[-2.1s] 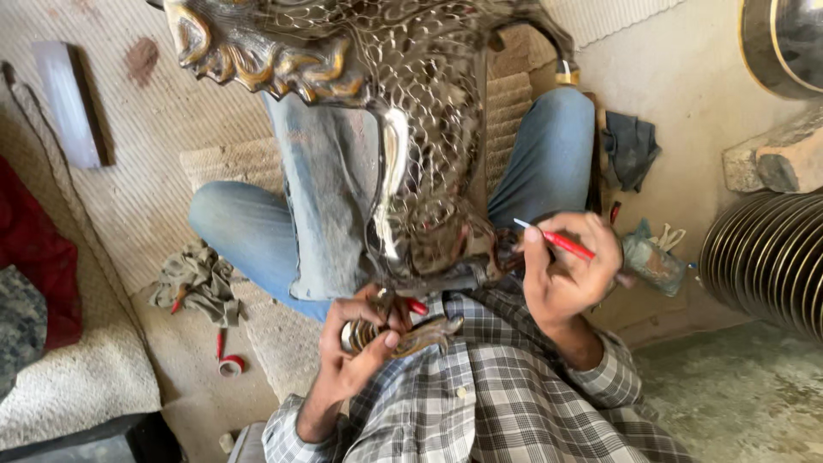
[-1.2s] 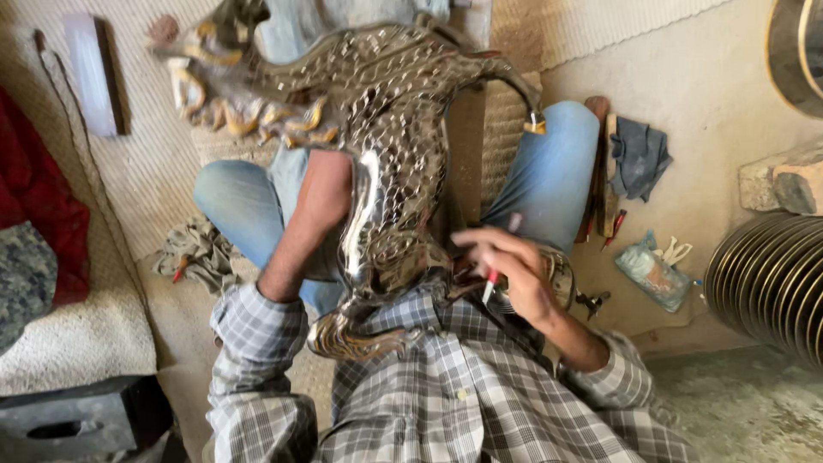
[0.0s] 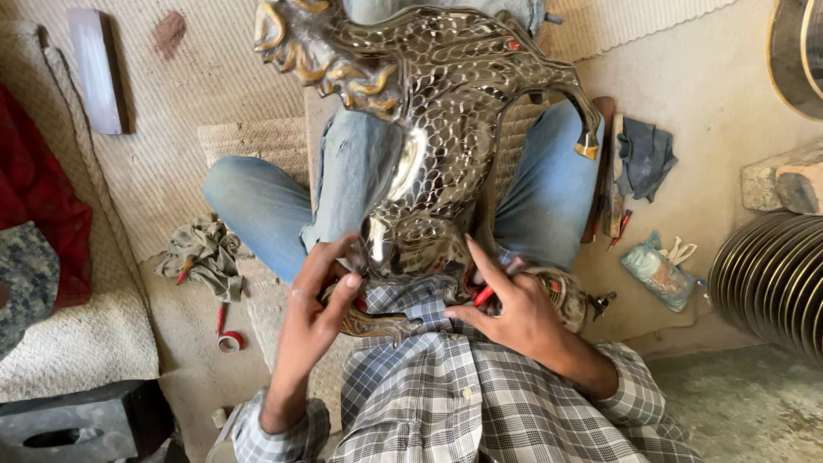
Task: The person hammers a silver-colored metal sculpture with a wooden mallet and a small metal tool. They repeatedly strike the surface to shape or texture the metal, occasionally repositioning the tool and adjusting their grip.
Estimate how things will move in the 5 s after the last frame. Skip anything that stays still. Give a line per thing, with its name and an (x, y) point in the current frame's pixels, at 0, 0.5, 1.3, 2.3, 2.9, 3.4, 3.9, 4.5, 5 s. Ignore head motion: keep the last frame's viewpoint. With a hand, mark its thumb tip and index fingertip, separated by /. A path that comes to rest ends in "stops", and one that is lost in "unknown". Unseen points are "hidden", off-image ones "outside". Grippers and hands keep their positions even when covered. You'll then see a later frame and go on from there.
silver metal horse sculpture: (447, 148) (453, 144) (413, 165) (448, 162) (435, 163) (408, 161) (275, 186) stops
small metal chisel with red band: (356, 300) (345, 307) (324, 322) hidden (338, 315) (332, 287) (284, 296) (360, 231) (391, 234)
small metal chisel with red band: (492, 288) (488, 297) hidden hidden hidden hidden hidden (450, 236) (450, 236)
dark wooden mallet stick: (599, 167) (599, 167) (599, 167) (599, 167) (599, 167) (599, 167) (594, 151) (633, 152) (752, 185)
light wooden block: (616, 177) (616, 177) hidden outside (374, 182) (276, 191) stops
left hand: (355, 274)/(355, 239) (355, 269)/(350, 250) (305, 322)/(320, 303) (375, 307)/(343, 297) (390, 319)/(355, 307) (369, 304)/(344, 282) (287, 290)/(282, 272) (381, 249)/(371, 196) (402, 265)/(396, 207)
right hand: (449, 318)/(469, 237) (485, 330)/(489, 245) (585, 224)/(581, 190) outside (441, 9)/(437, 3) outside (577, 172)/(581, 143) (643, 160)/(644, 151) (674, 215)/(730, 137)

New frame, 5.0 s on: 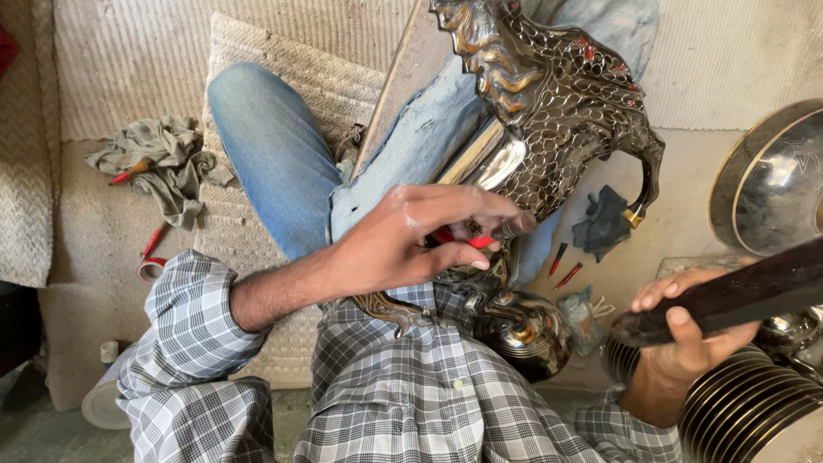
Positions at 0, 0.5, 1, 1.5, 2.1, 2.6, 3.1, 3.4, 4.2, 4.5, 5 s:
small metal chisel with red band: (495, 235) (514, 237) (516, 250) (461, 234) (453, 237) (511, 250) (516, 271) (511, 269) (450, 214) (428, 206) (413, 203)
dark wooden mallet stick: (733, 298) (731, 299) (684, 250) (629, 167) (591, 205) (653, 267) (712, 323) (618, 284) (572, 172) (560, 114) (545, 92)
left hand: (487, 268)/(522, 215) (496, 266)/(545, 218) (482, 252)/(543, 231) (468, 246)/(470, 198) (464, 250)/(462, 208) (483, 260)/(537, 239) (475, 265)/(549, 257) (475, 261)/(546, 254) (458, 233)/(460, 180) (447, 228)/(428, 174) (446, 223)/(416, 180)
right hand: (680, 301)/(741, 260) (642, 301)/(697, 277) (673, 271)/(669, 269) (675, 242)/(667, 160) (679, 247)/(650, 168) (641, 289)/(700, 258) (632, 295)/(667, 289) (638, 289)/(681, 277) (664, 221)/(639, 149) (653, 173)/(590, 114) (680, 138)/(615, 139)

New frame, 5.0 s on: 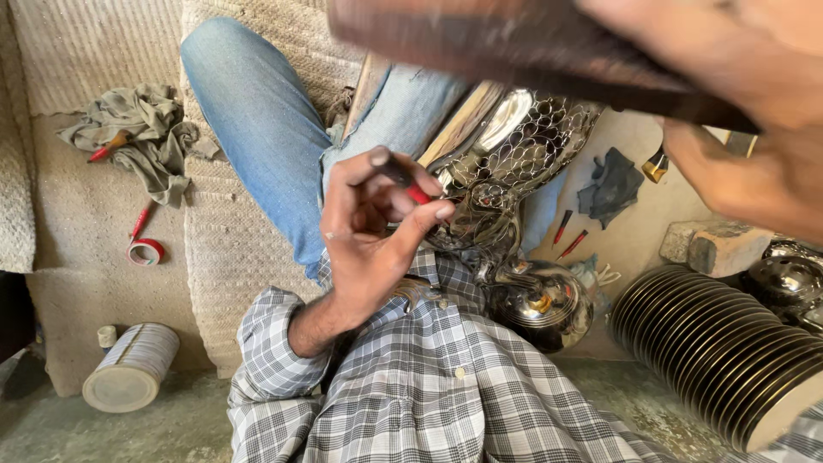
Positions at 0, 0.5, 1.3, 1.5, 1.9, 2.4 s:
small metal chisel with red band: (408, 184) (448, 174) (469, 172) (478, 184) (503, 209) (519, 246)
dark wooden mallet stick: (547, 51) (767, 129) (609, 140) (611, 157) (617, 207) (740, 318)
left hand: (444, 204)/(409, 159) (458, 199)/(451, 140) (464, 205)/(474, 141) (468, 204)/(490, 150) (469, 206)/(524, 185) (475, 228)/(546, 231)
right hand: (698, 97)/(624, 103) (655, 183)/(666, 142) (656, 204)/(667, 100) (653, 219)/(672, 127) (644, 247)/(702, 192) (645, 266)/(691, 255)

